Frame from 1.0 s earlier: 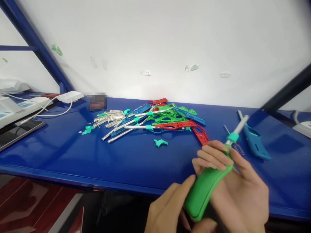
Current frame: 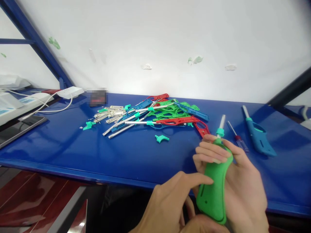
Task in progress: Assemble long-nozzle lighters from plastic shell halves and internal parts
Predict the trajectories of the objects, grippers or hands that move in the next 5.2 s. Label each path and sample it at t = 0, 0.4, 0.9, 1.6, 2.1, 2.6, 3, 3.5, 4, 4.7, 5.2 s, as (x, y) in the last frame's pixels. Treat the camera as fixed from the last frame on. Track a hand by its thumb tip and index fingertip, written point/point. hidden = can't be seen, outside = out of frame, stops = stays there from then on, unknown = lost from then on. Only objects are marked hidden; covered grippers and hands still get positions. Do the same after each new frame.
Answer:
green long-nozzle lighter: (217, 166) (214, 166) (207, 150) (220, 157) (219, 155) (218, 154) (210, 151) (204, 152) (206, 150) stops
left hand: (236, 231)/(213, 187) outside/(218, 179) (167, 170)/(184, 157) (172, 169)/(180, 180) (168, 164)/(179, 182) (168, 167)/(176, 157) (173, 173)/(182, 149) (197, 208)/(193, 160) (178, 177)/(181, 150) (155, 149)/(171, 137) (156, 155)/(169, 138)
right hand: (221, 140)/(219, 140) (216, 134)/(203, 139) (212, 148)/(207, 128) (227, 152)/(217, 148) (219, 148)/(213, 139) (219, 149)/(210, 142) (211, 145)/(203, 147) (206, 147)/(205, 161) (208, 150)/(201, 157) (217, 151)/(204, 134) (215, 152)/(204, 136)

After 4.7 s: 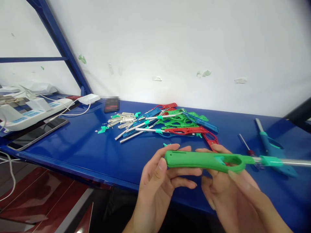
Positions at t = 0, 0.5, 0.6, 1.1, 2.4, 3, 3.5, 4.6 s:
green long-nozzle lighter: (220, 161) (217, 160) (218, 161) (218, 163) (213, 165) (211, 164) (206, 165) (210, 164)
left hand: (166, 156)/(181, 146) (168, 162)/(180, 147) (169, 164)/(181, 149) (173, 177)/(185, 167) (161, 203)/(182, 178) (182, 214)/(186, 175) (173, 207)/(214, 200) (181, 206)/(185, 170)
right hand: (228, 164)/(214, 146) (226, 164)/(214, 147) (223, 165)/(214, 148) (230, 163)/(218, 151) (223, 164)/(214, 154) (219, 161)/(208, 150) (216, 162)/(205, 153) (228, 159)/(209, 151)

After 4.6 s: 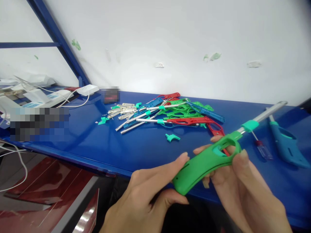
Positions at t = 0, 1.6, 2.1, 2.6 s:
green long-nozzle lighter: (216, 154) (249, 172) (248, 178) (241, 175)
right hand: (238, 149)/(215, 140) (284, 176)/(230, 161) (295, 177)/(271, 183) (283, 176)/(249, 148)

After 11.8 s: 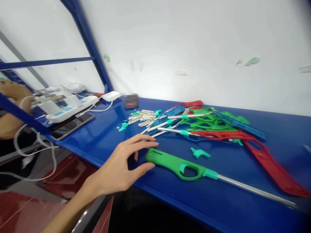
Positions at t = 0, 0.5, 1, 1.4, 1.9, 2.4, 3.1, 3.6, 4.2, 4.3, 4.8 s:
green long-nozzle lighter: (185, 167) (182, 167) (180, 168) (180, 170) (179, 169) stops
small screwdriver with clear purple and red handle: hidden outside (249, 157) (160, 141) (157, 137) (152, 140) (139, 144) (137, 146) (141, 147) (139, 145) (142, 145)
left hand: (151, 162)/(158, 147) (152, 161)/(158, 149) (152, 169)/(157, 151) (154, 171)/(158, 153) stops

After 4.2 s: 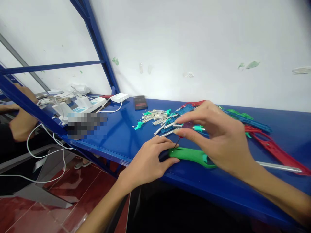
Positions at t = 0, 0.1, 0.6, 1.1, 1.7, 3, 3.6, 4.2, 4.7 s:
green long-nozzle lighter: (204, 157) (204, 157) (203, 157) (204, 157) (204, 157) (205, 157) (205, 157) (202, 152) (195, 141)
small screwdriver with clear purple and red handle: (181, 135) (178, 134) (180, 134) (183, 134) (184, 136) (180, 135) (200, 122) (193, 135) (193, 135)
left hand: (181, 160)/(180, 148) (181, 160)/(181, 148) (180, 161)/(181, 147) (180, 160)/(180, 147) (180, 161)/(179, 147) (181, 160)/(182, 148) (180, 159)/(181, 147) (174, 150)/(173, 140) (168, 146)/(163, 134)
right hand: (180, 129)/(176, 121) (181, 127)/(171, 117) (184, 125)/(173, 116) (184, 126)/(177, 120) (184, 128)/(178, 120) (182, 127)/(174, 115) (198, 105)/(209, 111) (197, 123)/(200, 121) (212, 102)/(217, 108)

